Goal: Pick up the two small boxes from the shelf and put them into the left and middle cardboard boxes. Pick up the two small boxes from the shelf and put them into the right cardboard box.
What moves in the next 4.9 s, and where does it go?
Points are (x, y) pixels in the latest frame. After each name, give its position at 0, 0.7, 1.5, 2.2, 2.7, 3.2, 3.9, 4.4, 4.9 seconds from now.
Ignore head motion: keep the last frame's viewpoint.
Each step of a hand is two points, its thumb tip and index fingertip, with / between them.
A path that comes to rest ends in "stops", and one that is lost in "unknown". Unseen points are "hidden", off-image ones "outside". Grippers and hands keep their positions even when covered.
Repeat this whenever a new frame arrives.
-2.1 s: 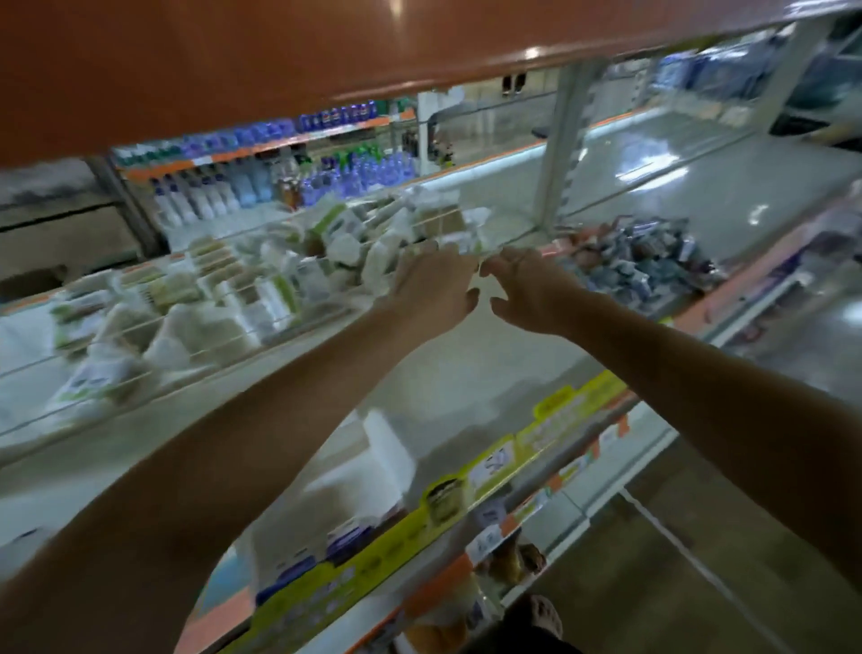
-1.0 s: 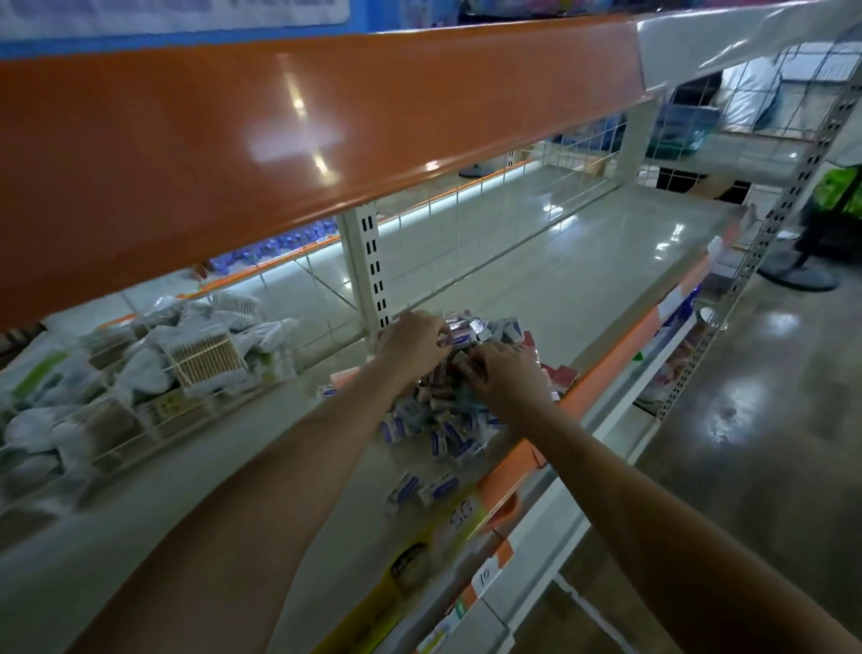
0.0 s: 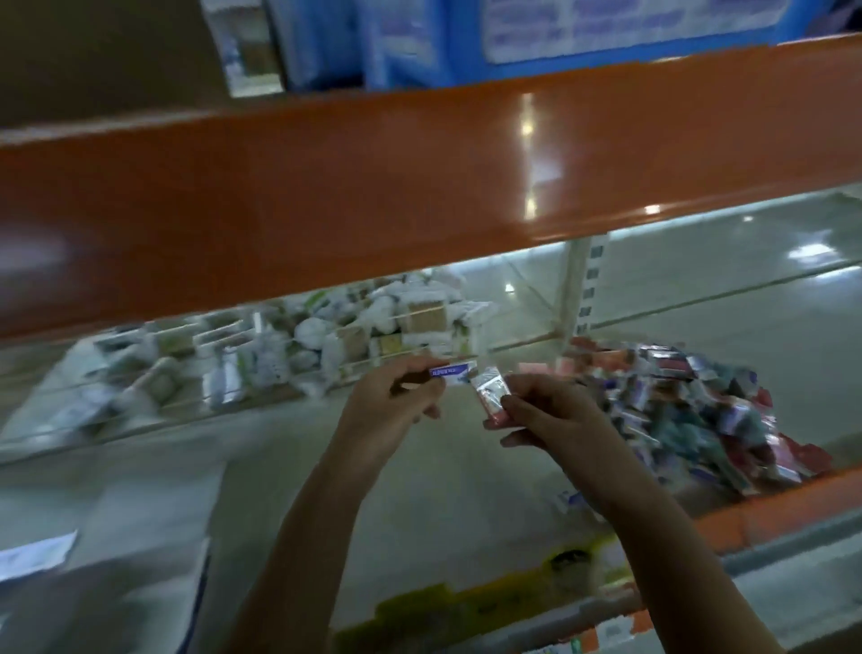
white eraser with blue sleeve: (453, 372) (63, 537) outside outside outside (101, 616) (167, 650) outside outside
white eraser with red sleeve: (493, 395) (90, 531) outside outside outside outside outside outside hidden
left hand: (438, 377)/(449, 358) (50, 536)/(43, 524) outside outside outside (94, 597)/(118, 582) (169, 630)/(177, 613) (185, 626)/(143, 637) (277, 470)/(294, 434)
right hand: (503, 399)/(487, 390) (130, 524)/(96, 517) outside outside outside (183, 546)/(198, 528) (195, 572)/(213, 583) (201, 576)/(216, 584) (300, 492)/(317, 446)

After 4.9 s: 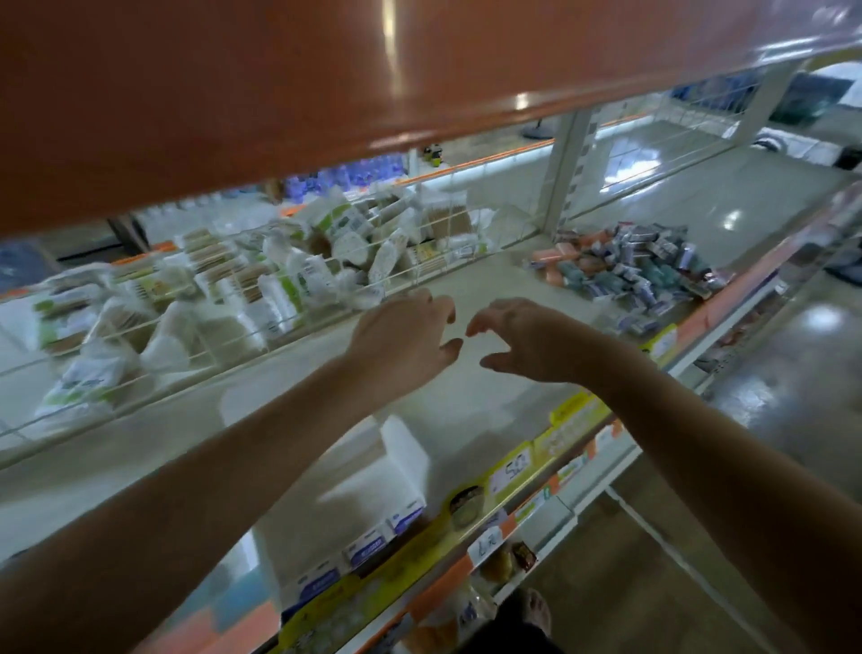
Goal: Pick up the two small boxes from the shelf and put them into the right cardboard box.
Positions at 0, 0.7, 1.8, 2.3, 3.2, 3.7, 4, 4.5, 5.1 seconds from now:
white eraser with blue sleeve: hidden hidden (637, 223) (606, 232) (262, 452) (62, 585) (58, 589) (83, 563) (76, 561)
light blue eraser: hidden hidden (683, 246) (652, 227) (332, 418) (195, 550) (212, 559) (221, 564) (220, 572)
left hand: (464, 333)/(453, 308) (637, 245)/(617, 238) (635, 227)/(637, 209) (589, 247)/(600, 224) (255, 480)/(240, 453) (48, 626)/(35, 591) (37, 635)/(25, 597) (73, 594)/(51, 567) (57, 599)/(49, 561)
right hand: (474, 352)/(462, 319) (675, 262)/(678, 258) (681, 257)/(679, 236) (658, 245)/(645, 223) (345, 430)/(329, 395) (199, 544)/(179, 525) (214, 547)/(198, 527) (216, 559)/(206, 534) (219, 533)/(207, 535)

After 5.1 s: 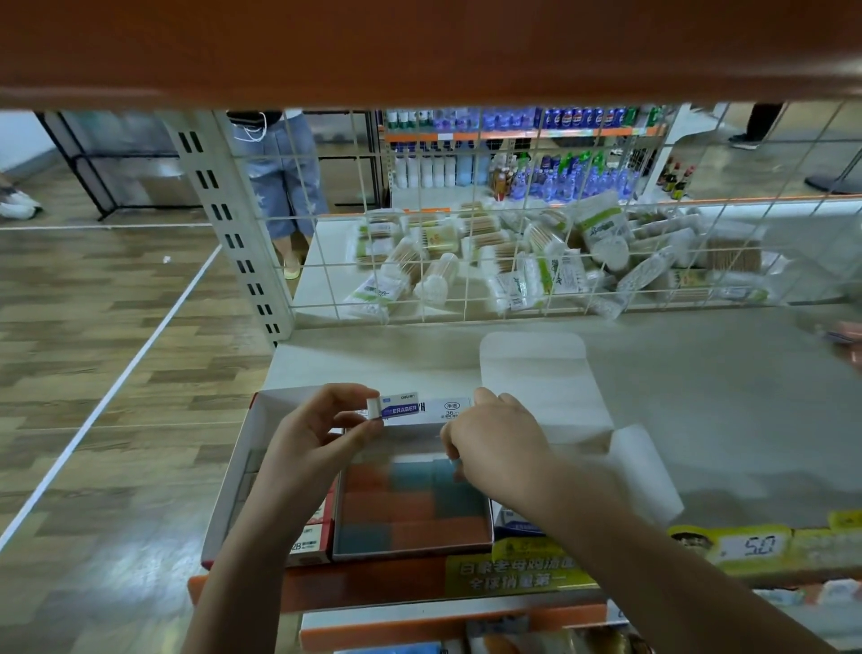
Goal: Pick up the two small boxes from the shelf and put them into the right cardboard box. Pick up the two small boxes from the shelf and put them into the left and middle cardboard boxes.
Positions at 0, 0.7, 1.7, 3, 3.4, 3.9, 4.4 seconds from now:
white eraser with blue sleeve: (396, 406) (575, 447) (614, 508) hidden hidden hidden hidden
left hand: (381, 424)/(382, 397) (561, 448)/(569, 432) (605, 489)/(606, 490) outside outside outside outside
right hand: (454, 443)/(442, 439) (620, 419)/(626, 408) (636, 439)/(641, 451) outside outside outside outside

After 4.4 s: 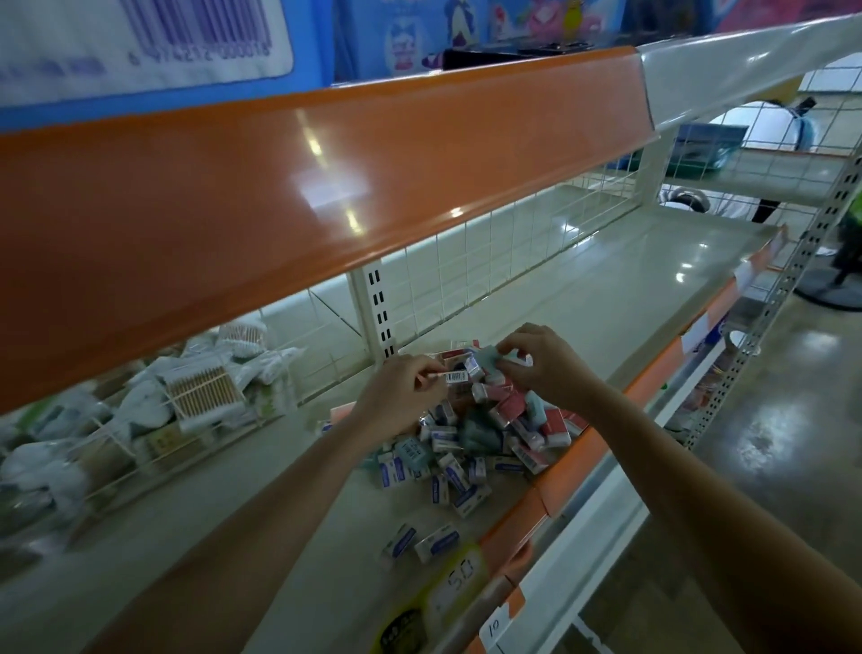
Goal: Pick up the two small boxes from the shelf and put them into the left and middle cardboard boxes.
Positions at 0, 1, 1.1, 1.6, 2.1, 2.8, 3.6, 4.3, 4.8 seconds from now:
white eraser with red sleeve: (451, 378) outside outside outside hidden hidden hidden hidden outside
light blue eraser: (509, 359) (59, 626) outside outside outside outside outside outside outside
left hand: (445, 376)/(446, 367) outside outside outside unknown
right hand: (496, 361)/(494, 352) outside/(32, 617) outside outside unknown

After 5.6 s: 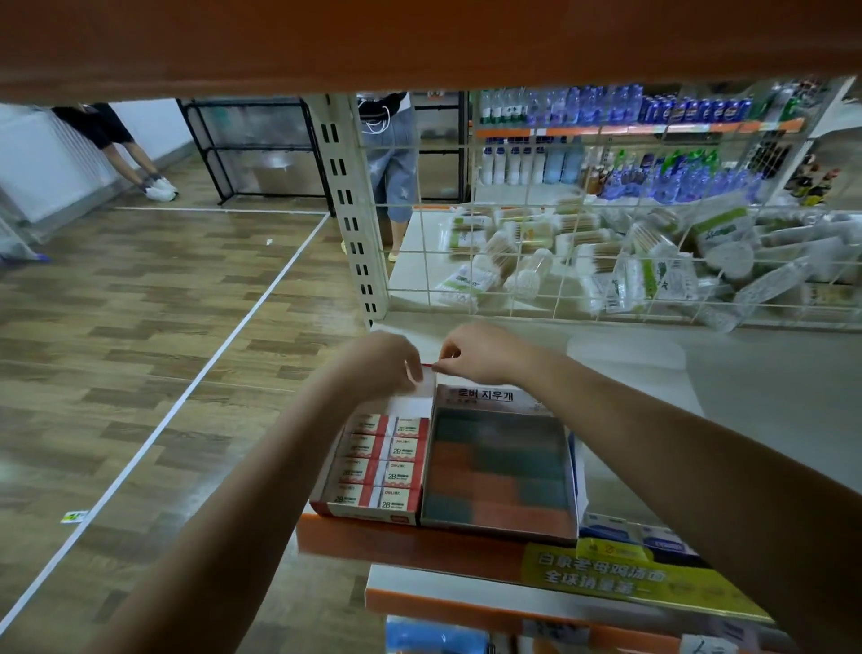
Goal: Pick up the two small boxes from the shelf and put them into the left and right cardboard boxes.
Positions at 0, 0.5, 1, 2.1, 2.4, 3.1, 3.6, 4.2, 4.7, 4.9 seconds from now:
white eraser with blue sleeve: hidden hidden hidden outside outside outside outside (778, 411) (472, 367) (410, 360)
white eraser with red sleeve: hidden hidden hidden hidden outside outside outside (816, 417) (514, 383) (443, 381)
left hand: (414, 381)/(421, 373) (748, 309)/(738, 289) outside outside outside outside outside (690, 422)/(735, 397) (444, 386)/(457, 356) (394, 378)/(399, 347)
right hand: (431, 363)/(441, 365) (760, 311)/(748, 280) outside outside outside outside outside (808, 404)/(764, 402) (514, 376)/(501, 371) (446, 374)/(427, 364)

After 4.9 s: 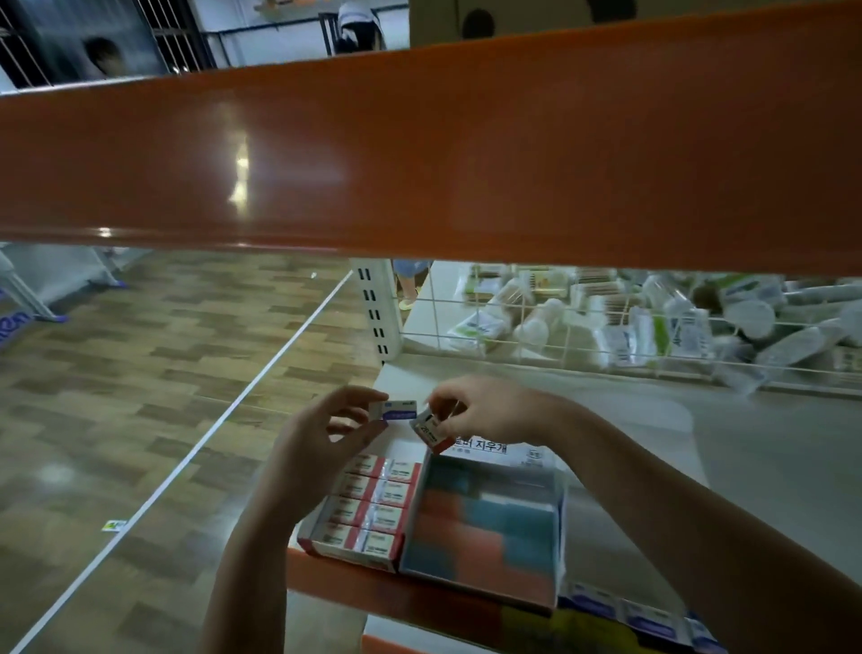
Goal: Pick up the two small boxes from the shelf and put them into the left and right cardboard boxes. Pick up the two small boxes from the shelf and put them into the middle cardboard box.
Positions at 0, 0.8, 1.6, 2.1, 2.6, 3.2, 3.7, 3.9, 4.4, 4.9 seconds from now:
white eraser with blue sleeve: (395, 410) (361, 418) (519, 466) (649, 566) (657, 594) (659, 601) (667, 604) hidden hidden hidden
white eraser with red sleeve: (432, 430) (405, 450) (407, 451) (408, 451) (408, 451) (408, 451) (408, 451) hidden hidden hidden
left hand: (384, 424)/(389, 396) (357, 432)/(359, 410) (510, 478)/(517, 460) (666, 560)/(665, 531) (649, 574)/(638, 556) (663, 569)/(646, 565) outside outside outside outside
right hand: (437, 424)/(421, 412) (409, 424)/(403, 432) (583, 447)/(577, 421) (731, 527)/(756, 494) (740, 548)/(742, 532) (734, 546)/(742, 536) outside outside outside outside

